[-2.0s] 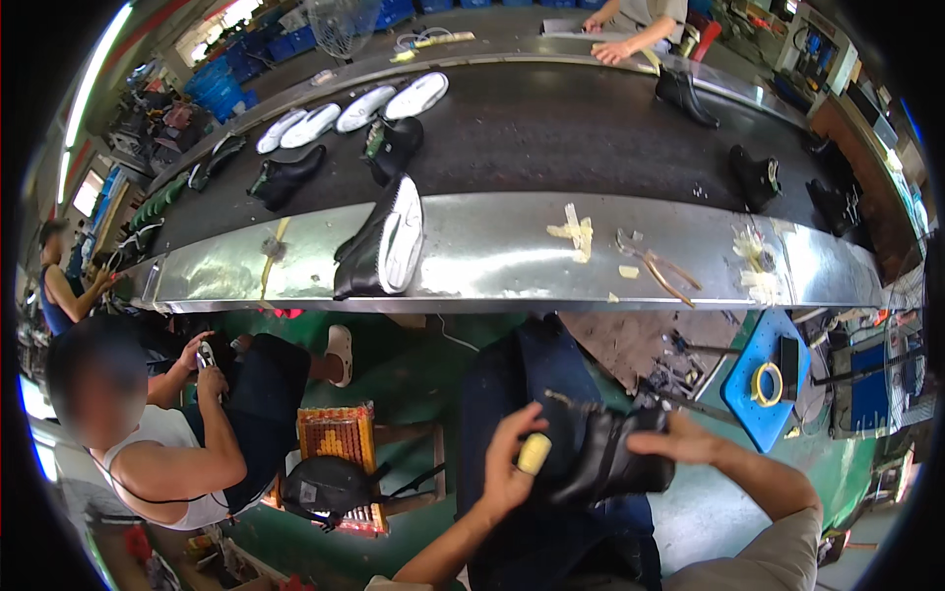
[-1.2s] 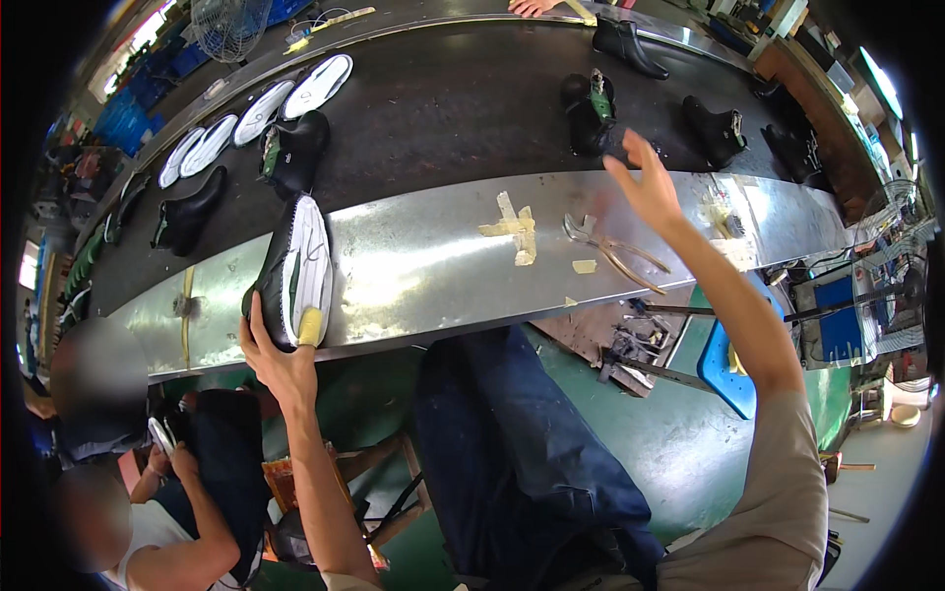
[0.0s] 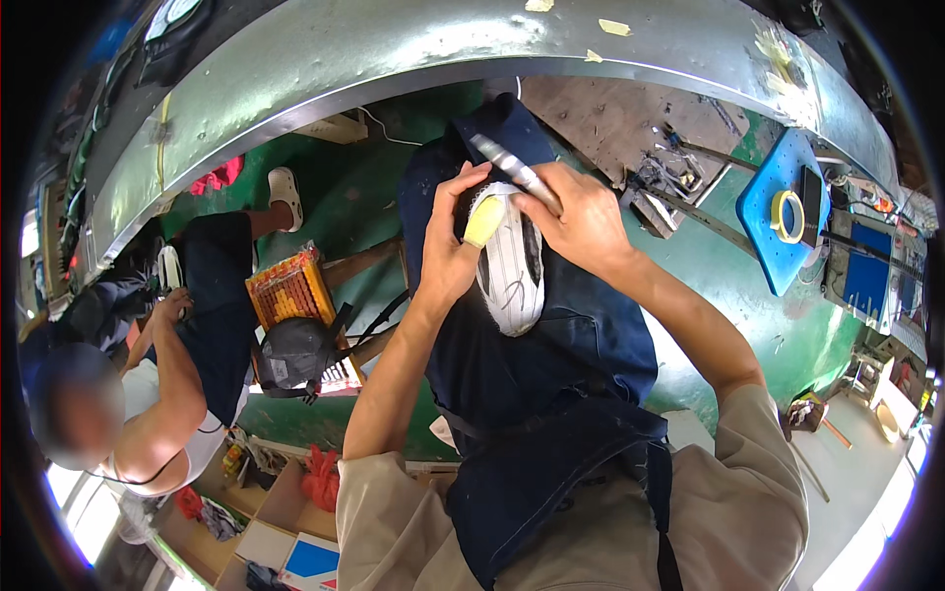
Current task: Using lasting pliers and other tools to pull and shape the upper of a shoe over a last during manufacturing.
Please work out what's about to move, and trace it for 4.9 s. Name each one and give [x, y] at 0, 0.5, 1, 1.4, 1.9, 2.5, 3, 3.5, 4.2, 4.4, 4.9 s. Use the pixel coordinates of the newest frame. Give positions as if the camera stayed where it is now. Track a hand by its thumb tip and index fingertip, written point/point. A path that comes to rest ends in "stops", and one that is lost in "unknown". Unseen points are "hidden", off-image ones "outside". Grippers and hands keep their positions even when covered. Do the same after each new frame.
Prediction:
black boot with white insole: [506, 262] [501, 255] [495, 262] [500, 265] [503, 268] [494, 259] [520, 240] [498, 238] stops
metal lasting pliers: [517, 173] [541, 231] [518, 226] [518, 238] [504, 199] [521, 251] [531, 274] [510, 294] [536, 301] [535, 284] [514, 247]
left hand: [493, 221]/[482, 180] [479, 217]/[466, 178] [466, 230]/[463, 189] [468, 221]/[469, 186] [470, 227]/[471, 178] [455, 253]/[452, 227] [485, 267]/[494, 244] [476, 247]/[509, 242] [495, 270]/[490, 244] [501, 282]/[471, 238] [490, 294]/[462, 235]
right hand: [520, 198]/[536, 177] [535, 236]/[528, 248] [518, 251]/[537, 250] [515, 261]/[534, 257] [517, 235]/[532, 225] [549, 253]/[555, 250] [577, 294]/[578, 282] [508, 310]/[526, 311] [545, 310]/[564, 322] [549, 303]/[569, 292] [533, 263]/[550, 248]

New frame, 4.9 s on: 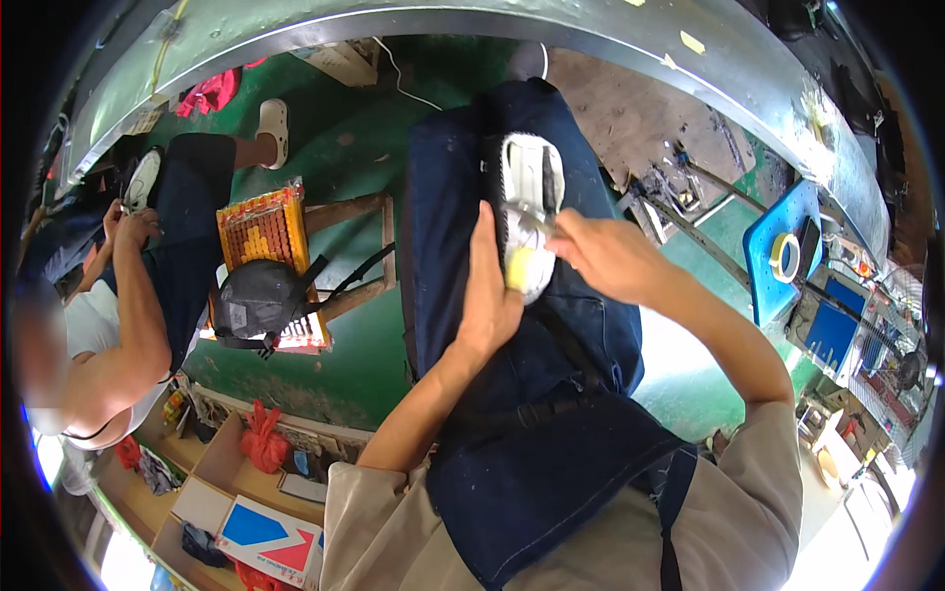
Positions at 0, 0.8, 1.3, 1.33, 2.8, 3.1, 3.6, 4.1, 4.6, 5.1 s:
black boot with white insole: [527, 210] [507, 211] [509, 214] [511, 214] [488, 191] [530, 196] [548, 195] [561, 191] [549, 188] [537, 178]
metal lasting pliers: [537, 223] [507, 190] [528, 180] [519, 168] [589, 180] [609, 185] [583, 203] [594, 211] [567, 181] [555, 196]
left hand: [494, 267]/[481, 199] [475, 186]/[478, 153] [490, 217]/[484, 148] [490, 215]/[482, 148] [386, 154]/[420, 127] [501, 100]/[538, 120] [513, 168]/[523, 143] [519, 171]/[526, 144] [507, 181]/[501, 141] [522, 179]/[508, 143]
right hand: [553, 243]/[571, 232] [523, 219]/[540, 212] [532, 210]/[551, 206] [530, 200]/[550, 193] [574, 180]/[570, 182] [596, 211]/[594, 206] [566, 202]/[564, 203] [582, 216]/[577, 215] [575, 200]/[591, 192] [552, 214]/[573, 209]

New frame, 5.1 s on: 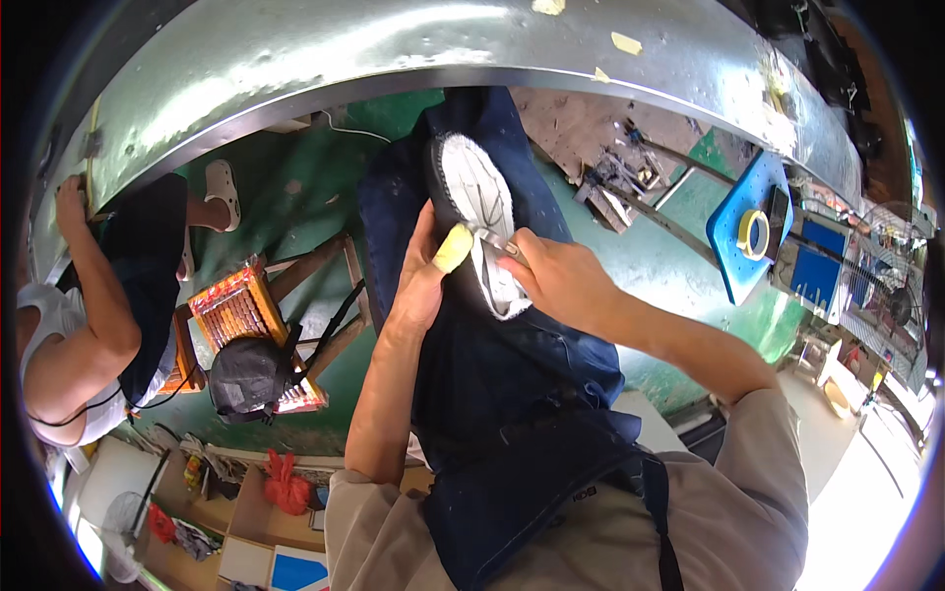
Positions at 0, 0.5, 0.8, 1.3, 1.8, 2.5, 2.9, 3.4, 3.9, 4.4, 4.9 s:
black boot with white insole: [478, 225] [477, 220] [473, 223] [469, 222] [471, 225] [489, 229] [490, 228] [491, 230] [498, 231] [468, 251] [461, 245]
metal lasting pliers: [499, 244] [517, 222] [482, 192] [517, 243] [527, 280] [493, 253] [498, 255] [530, 229] [529, 166] [580, 214] [600, 80]
left hand: [463, 236]/[444, 189] [475, 224]/[419, 186] [483, 236]/[420, 187] [463, 227]/[428, 188] [470, 255]/[424, 197] [501, 289]/[439, 202] [524, 298]/[437, 204] [440, 194]/[469, 177] [507, 217]/[464, 176] [397, 229]/[452, 204] [395, 238]/[466, 225]
right hand: [498, 265]/[520, 252] [521, 253]/[536, 252] [501, 216]/[525, 199] [528, 261]/[546, 257] [527, 274]/[539, 296] [520, 271]/[532, 253] [519, 284]/[537, 265] [532, 217]/[529, 238] [544, 208]/[557, 197] [579, 211]/[563, 226] [607, 123]/[611, 114]

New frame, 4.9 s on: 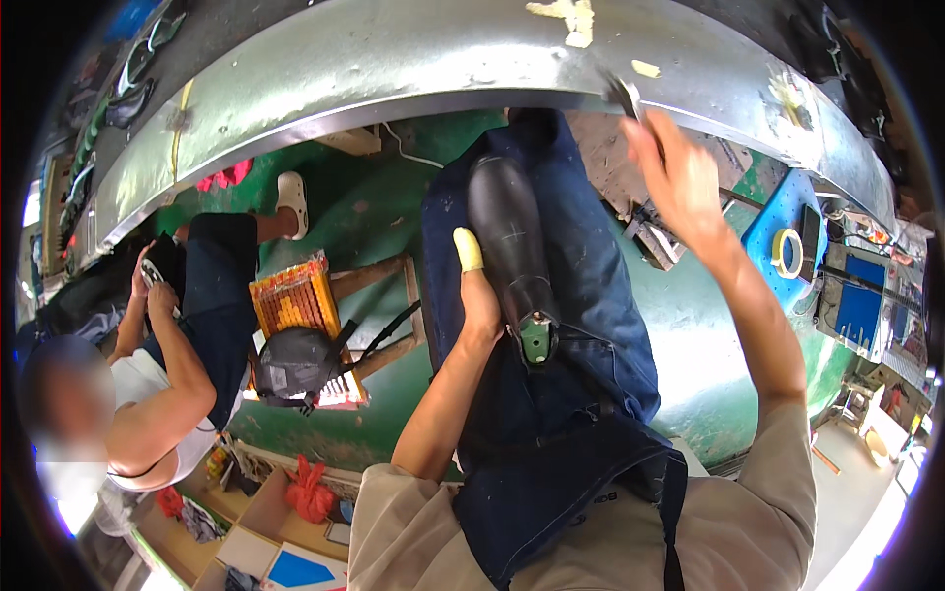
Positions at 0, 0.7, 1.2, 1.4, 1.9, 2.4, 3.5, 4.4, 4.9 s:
black boot with white insole: [512, 251] [543, 290] [533, 289] [527, 288] [542, 241] [545, 242] [554, 246] [543, 245] [537, 245]
metal lasting pliers: [629, 103] [646, 71] [646, 71] [646, 71] [632, 57] [579, 238] [568, 233] [567, 248] [536, 195]
left hand: [454, 237]/[518, 236] [495, 271]/[512, 251] [482, 266]/[518, 250] [470, 253]/[522, 240] [572, 258]/[531, 203] [568, 267]/[521, 200] [566, 279]/[519, 206] [529, 242]/[510, 209] [536, 235]/[499, 206]
right hand: [633, 136]/[638, 130] [523, 294]/[539, 223] [530, 272]/[546, 208] [557, 261]/[552, 208] [631, 78]/[634, 57] [602, 254]/[615, 244] [586, 257]/[601, 258] [558, 269]/[572, 285] [553, 210]/[564, 193]

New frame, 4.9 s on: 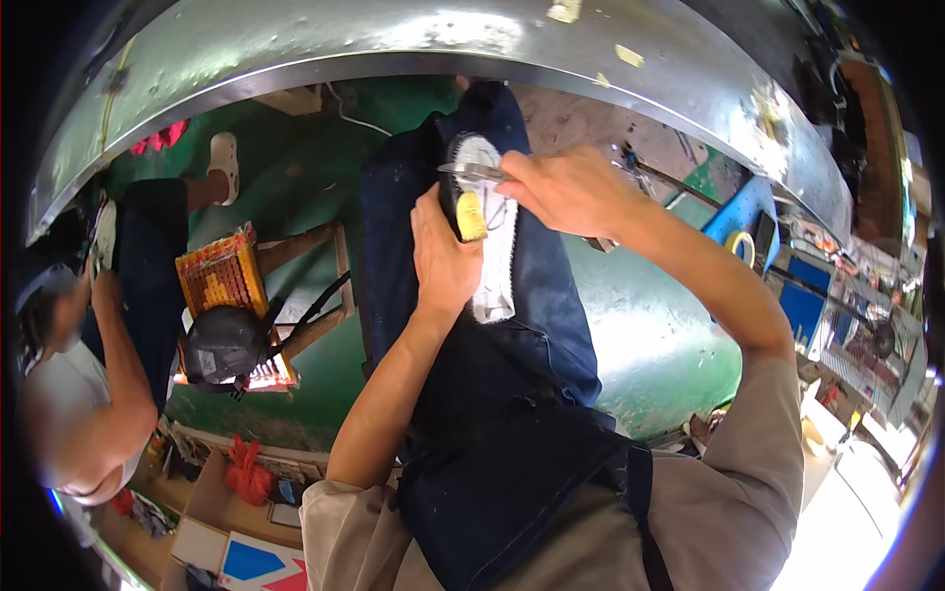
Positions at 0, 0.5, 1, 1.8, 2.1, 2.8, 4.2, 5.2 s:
black boot with white insole: [481, 226] [491, 230] [490, 228] [451, 217] [434, 156] [528, 78] hidden hidden
metal lasting pliers: [487, 174] [492, 193] [492, 211] [601, 29] stops
left hand: [481, 216]/[443, 181] [493, 233]/[454, 181] [495, 240]/[452, 177] [450, 210]/[432, 196] [447, 210]/[438, 193] [437, 87]/[468, 59] [216, 3]/outside outside
right hand: [505, 193]/[519, 175] [512, 203]/[528, 186] [517, 216]/[532, 197] unknown

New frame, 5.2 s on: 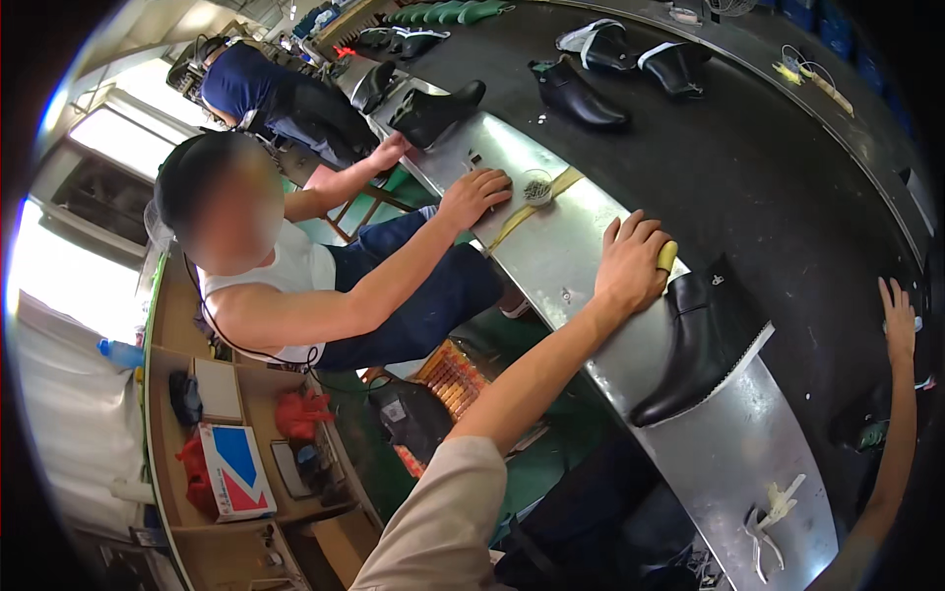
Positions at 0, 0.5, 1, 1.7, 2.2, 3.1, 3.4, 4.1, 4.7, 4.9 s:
metal lasting pliers: [762, 542] [762, 542] [762, 542] [762, 542] [762, 542] hidden hidden outside outside outside
black boot with white insole: [916, 325] [872, 403] outside outside outside [590, 561] [598, 551] [607, 549] [606, 525] [607, 526]
left hand: [661, 261]/[666, 240] [642, 257]/[650, 230] outside/[640, 576] [585, 589]/[607, 572] [599, 559]/[626, 573] [617, 527]/[623, 552] [609, 526]/[625, 530] [605, 530]/[609, 506] [644, 499]/[639, 477] [647, 493]/[639, 473]

